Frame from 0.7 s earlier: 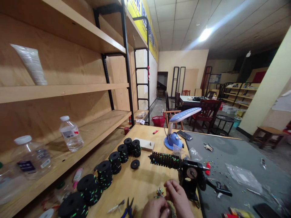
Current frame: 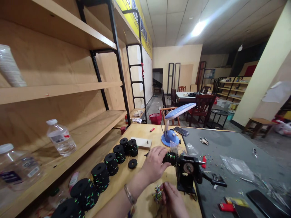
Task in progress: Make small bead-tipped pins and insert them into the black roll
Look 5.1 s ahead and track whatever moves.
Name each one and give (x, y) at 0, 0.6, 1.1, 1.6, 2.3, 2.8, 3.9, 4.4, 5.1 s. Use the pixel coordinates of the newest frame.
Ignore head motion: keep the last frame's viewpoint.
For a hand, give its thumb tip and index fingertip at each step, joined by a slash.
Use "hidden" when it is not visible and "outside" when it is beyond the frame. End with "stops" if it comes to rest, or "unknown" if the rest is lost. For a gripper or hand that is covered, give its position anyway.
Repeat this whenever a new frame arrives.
black ridged foam roll: (169, 158) (162, 160) (162, 160) (162, 160) (162, 161) (168, 161) (165, 161) (162, 161) (162, 161)
left hand: (169, 163)/(169, 155) (171, 152)/(167, 155) (172, 152)/(168, 154) (170, 157)/(167, 155) (172, 159)/(169, 155) (171, 152)/(168, 154) (169, 156)/(166, 156) (169, 156)/(167, 157) (168, 161)/(169, 156)
right hand: (165, 181)/(160, 189) (164, 173)/(159, 179) (164, 171)/(160, 175) (165, 176)/(163, 181) (164, 171)/(162, 176) (165, 166)/(162, 170) (164, 166)/(160, 170) (164, 168)/(160, 172) (164, 165)/(160, 172)

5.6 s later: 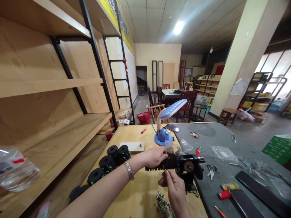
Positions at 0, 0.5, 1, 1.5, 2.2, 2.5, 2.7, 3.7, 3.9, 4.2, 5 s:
left hand: (168, 156)/(167, 158) (168, 161)/(167, 159) (168, 160)/(170, 158) (169, 163)/(168, 159) (169, 160)/(169, 160) (169, 165)/(168, 161) (169, 166)/(167, 161) (169, 165)/(169, 164) (169, 165)/(169, 163) (169, 164)/(167, 163) (169, 164)/(166, 163)
right hand: (166, 171)/(162, 179) (168, 171)/(163, 179) (167, 171)/(163, 179) (167, 170)/(163, 179) (167, 169)/(163, 177) (167, 169)/(163, 176) (168, 168)/(163, 176) (169, 177)/(165, 184) (171, 186)/(167, 193) (182, 207)/(181, 207) (177, 202)/(173, 205)

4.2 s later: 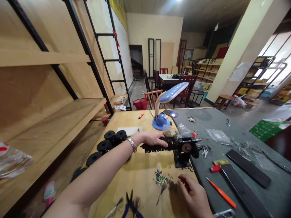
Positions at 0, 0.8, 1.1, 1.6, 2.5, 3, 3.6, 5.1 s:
right hand: (179, 182)/(178, 181) (175, 177)/(171, 179) (174, 176)/(171, 179) unknown

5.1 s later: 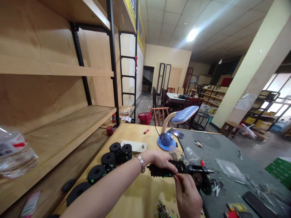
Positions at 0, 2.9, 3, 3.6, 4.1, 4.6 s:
black ridged foam roll: (164, 171) (171, 171) stops
left hand: (179, 174)/(172, 170) (177, 167)/(174, 164) unknown
right hand: (176, 179)/(175, 177) (176, 189)/(168, 188) (175, 188)/(167, 185) (173, 195)/(167, 192) (176, 202)/(169, 198) (175, 202)/(168, 202)

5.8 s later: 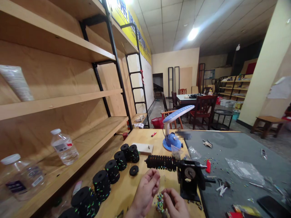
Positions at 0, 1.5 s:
left hand: (160, 172)/(158, 177) (160, 179)/(163, 187)

